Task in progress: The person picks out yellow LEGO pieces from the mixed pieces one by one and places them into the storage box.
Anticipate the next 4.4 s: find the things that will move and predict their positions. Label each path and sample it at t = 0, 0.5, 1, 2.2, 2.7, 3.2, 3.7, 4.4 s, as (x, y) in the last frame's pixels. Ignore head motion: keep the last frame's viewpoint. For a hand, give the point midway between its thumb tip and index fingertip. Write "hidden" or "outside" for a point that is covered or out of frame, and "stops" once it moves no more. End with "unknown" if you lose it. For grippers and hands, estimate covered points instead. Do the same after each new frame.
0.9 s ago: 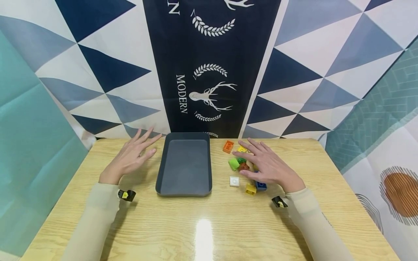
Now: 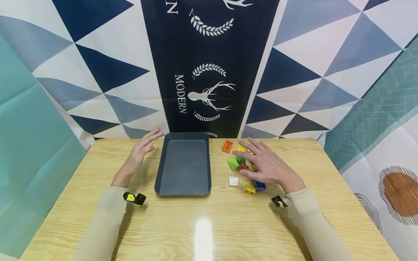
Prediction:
left hand: (164, 139) (167, 144) (168, 147) (169, 152) (169, 155) stops
right hand: (244, 163) (244, 163) (244, 163) (244, 163) (244, 163) (245, 161) (246, 161) (265, 153)

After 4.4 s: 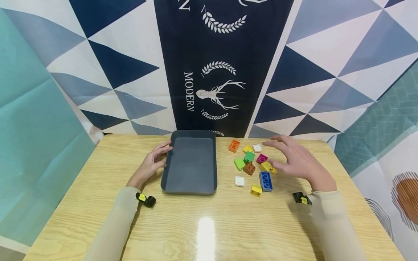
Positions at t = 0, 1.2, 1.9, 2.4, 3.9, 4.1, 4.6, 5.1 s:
yellow wedge-shaped LEGO piece: (266, 166) (266, 166) (267, 165) (267, 165) (268, 165) (269, 164) (274, 158) (271, 158)
right hand: (273, 153) (268, 168) (268, 170) (268, 171) (268, 171) (269, 170) (274, 163) (271, 162)

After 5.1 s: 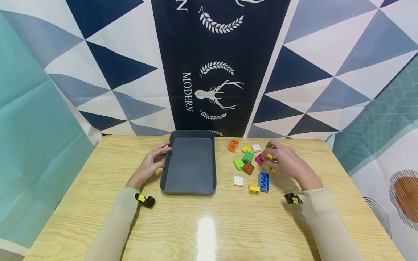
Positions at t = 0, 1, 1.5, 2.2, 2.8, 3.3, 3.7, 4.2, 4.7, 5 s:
yellow wedge-shaped LEGO piece: (270, 157) (269, 149) (261, 149) (248, 144) (240, 142) (230, 139) (222, 136) (210, 135) (206, 134) (204, 130)
right hand: (270, 161) (269, 154) (262, 154) (248, 148) (241, 145) (230, 142) (223, 139) (211, 139) (207, 138) (204, 134)

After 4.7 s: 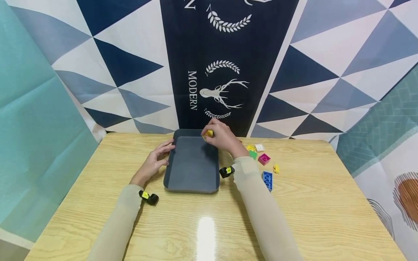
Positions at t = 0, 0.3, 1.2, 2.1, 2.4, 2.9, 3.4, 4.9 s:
yellow wedge-shaped LEGO piece: (210, 133) (208, 129) (206, 139) (204, 145) (204, 146) (204, 146) hidden (206, 148)
right hand: (210, 137) (208, 133) (208, 143) (208, 149) (208, 149) (209, 151) (208, 152) (206, 143)

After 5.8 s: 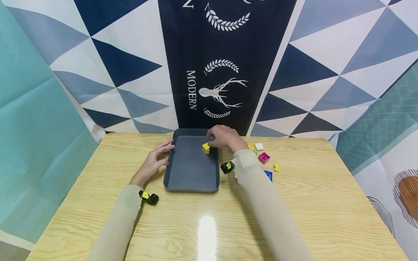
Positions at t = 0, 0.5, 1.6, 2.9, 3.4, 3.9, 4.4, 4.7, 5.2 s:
right hand: (214, 141) (224, 140) (247, 140) (250, 145) (250, 149) (252, 149) stops

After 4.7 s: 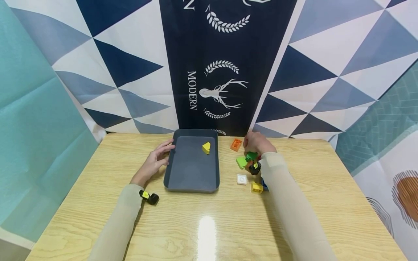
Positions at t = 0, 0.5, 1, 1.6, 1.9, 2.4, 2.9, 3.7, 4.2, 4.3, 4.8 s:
right hand: (253, 152) (253, 152) (253, 152) (253, 152) (252, 151) (252, 149) (253, 140) (253, 137) (251, 136) (251, 136) (246, 137)

